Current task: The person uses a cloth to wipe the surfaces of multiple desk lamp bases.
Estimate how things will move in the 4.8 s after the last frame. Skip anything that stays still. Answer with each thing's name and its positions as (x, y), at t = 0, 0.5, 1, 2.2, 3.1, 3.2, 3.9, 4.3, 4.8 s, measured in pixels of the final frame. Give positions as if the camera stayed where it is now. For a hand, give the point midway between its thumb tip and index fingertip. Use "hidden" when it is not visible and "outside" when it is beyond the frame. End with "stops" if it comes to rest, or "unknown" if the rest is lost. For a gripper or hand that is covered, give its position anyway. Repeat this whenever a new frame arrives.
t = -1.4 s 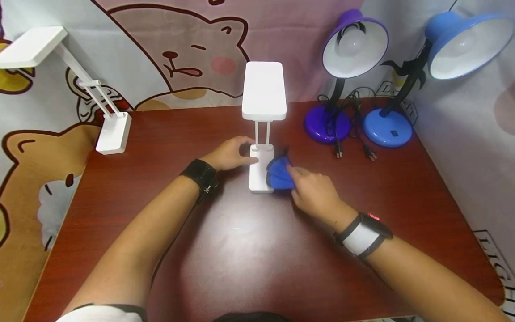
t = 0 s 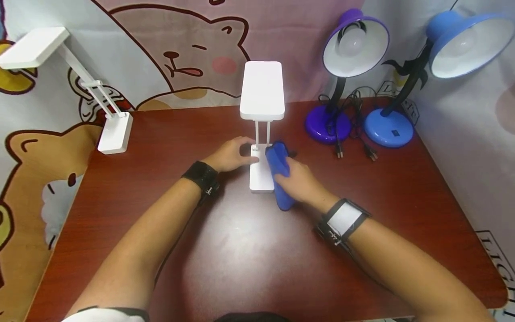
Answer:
blue cloth: (279, 173) (280, 190) (261, 198) (267, 177) (229, 148) (222, 137) (248, 158) (249, 167) (247, 175)
left hand: (256, 150) (255, 150) (256, 151) (247, 144) (222, 145) (215, 135) (249, 155) (248, 163) (245, 172)
right hand: (277, 169) (278, 188) (263, 202) (271, 181) (236, 166) (244, 166) (253, 177) stops

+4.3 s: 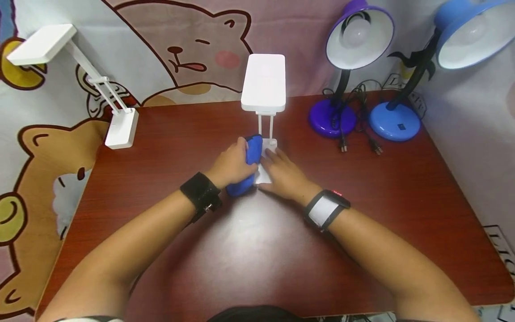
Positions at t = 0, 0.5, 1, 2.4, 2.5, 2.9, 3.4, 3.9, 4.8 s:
blue cloth: (252, 162) (250, 169) (246, 129) (241, 133) (232, 135) (239, 167) (269, 169) (303, 164) (328, 168)
white folding desk lamp: (266, 120) (266, 120) (266, 120) (266, 120) (266, 120) (266, 120) (266, 120) (266, 122) (289, 83)
left hand: (251, 158) (248, 167) (241, 121) (234, 128) (226, 129) (236, 157) (269, 160) (266, 177) (292, 134)
right hand: (256, 171) (257, 171) (259, 172) (258, 172) (258, 171) (249, 141) (265, 165) (304, 164) (331, 165)

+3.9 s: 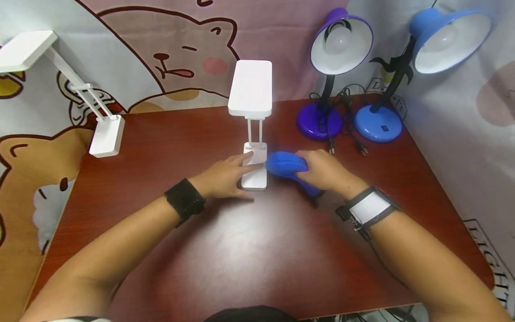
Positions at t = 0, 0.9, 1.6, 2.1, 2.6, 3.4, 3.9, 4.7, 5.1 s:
blue cloth: (291, 167) (316, 170) (299, 165) (296, 164) (292, 165) (289, 167) (289, 165) (263, 164) (245, 176)
white folding desk lamp: (254, 126) (275, 88) (276, 82) stops
white folding desk lamp: (83, 90) (83, 90) (83, 90) (83, 90) (100, 90) (184, 109) (231, 132) (248, 142) (248, 142)
left hand: (256, 181) (280, 137) (200, 109) (106, 132) (125, 137) (203, 163) (244, 183) (237, 159) (239, 163)
right hand: (293, 168) (319, 167) (301, 162) (299, 162) (295, 163) (292, 165) (292, 163) (272, 164) (248, 179)

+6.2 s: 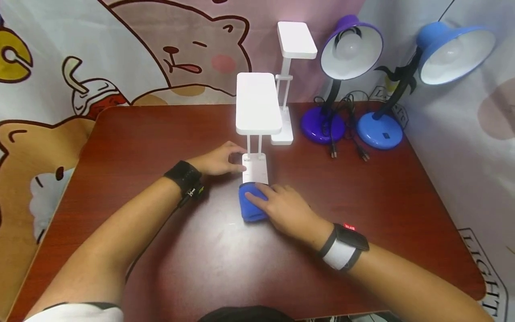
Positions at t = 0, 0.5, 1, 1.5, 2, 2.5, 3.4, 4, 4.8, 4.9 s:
blue cloth: (253, 202) (250, 207) (249, 210) (269, 210) (277, 172) (278, 195) (282, 199) (241, 174) (224, 152) (231, 157)
left hand: (245, 162) (247, 162) (247, 162) (247, 163) (247, 163) (247, 163) (247, 160) (235, 164) (222, 147) (229, 152)
right hand: (254, 203) (250, 212) (248, 215) (275, 204) (275, 156) (275, 178) (278, 182) (241, 157) (246, 180) (250, 186)

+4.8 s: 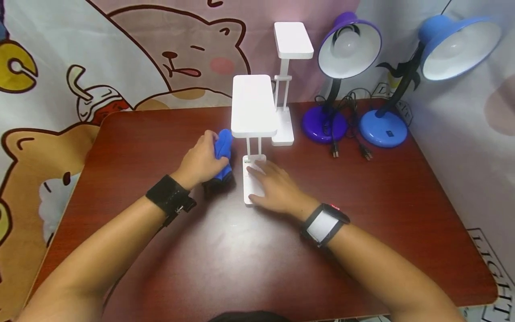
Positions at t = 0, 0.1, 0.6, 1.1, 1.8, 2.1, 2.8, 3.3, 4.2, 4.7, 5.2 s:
blue cloth: (223, 154) (230, 159) (242, 191) (241, 186) (231, 147) (254, 145) (252, 147) (237, 149) (246, 173) (273, 173) (300, 160)
left hand: (221, 149) (228, 154) (241, 188) (240, 185) (226, 142) (250, 138) (243, 146) (230, 148) (241, 172) (258, 179) (269, 193)
right hand: (246, 182) (249, 187) (250, 190) (250, 190) (251, 191) (252, 191) (252, 191) (251, 190) (246, 171) (272, 165) (303, 153)

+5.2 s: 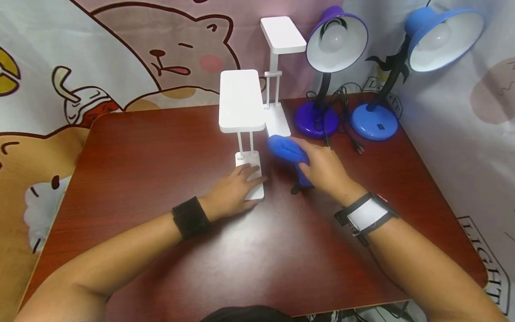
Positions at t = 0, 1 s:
white folding desk lamp: (245, 138) (223, 85)
left hand: (261, 190) (239, 138)

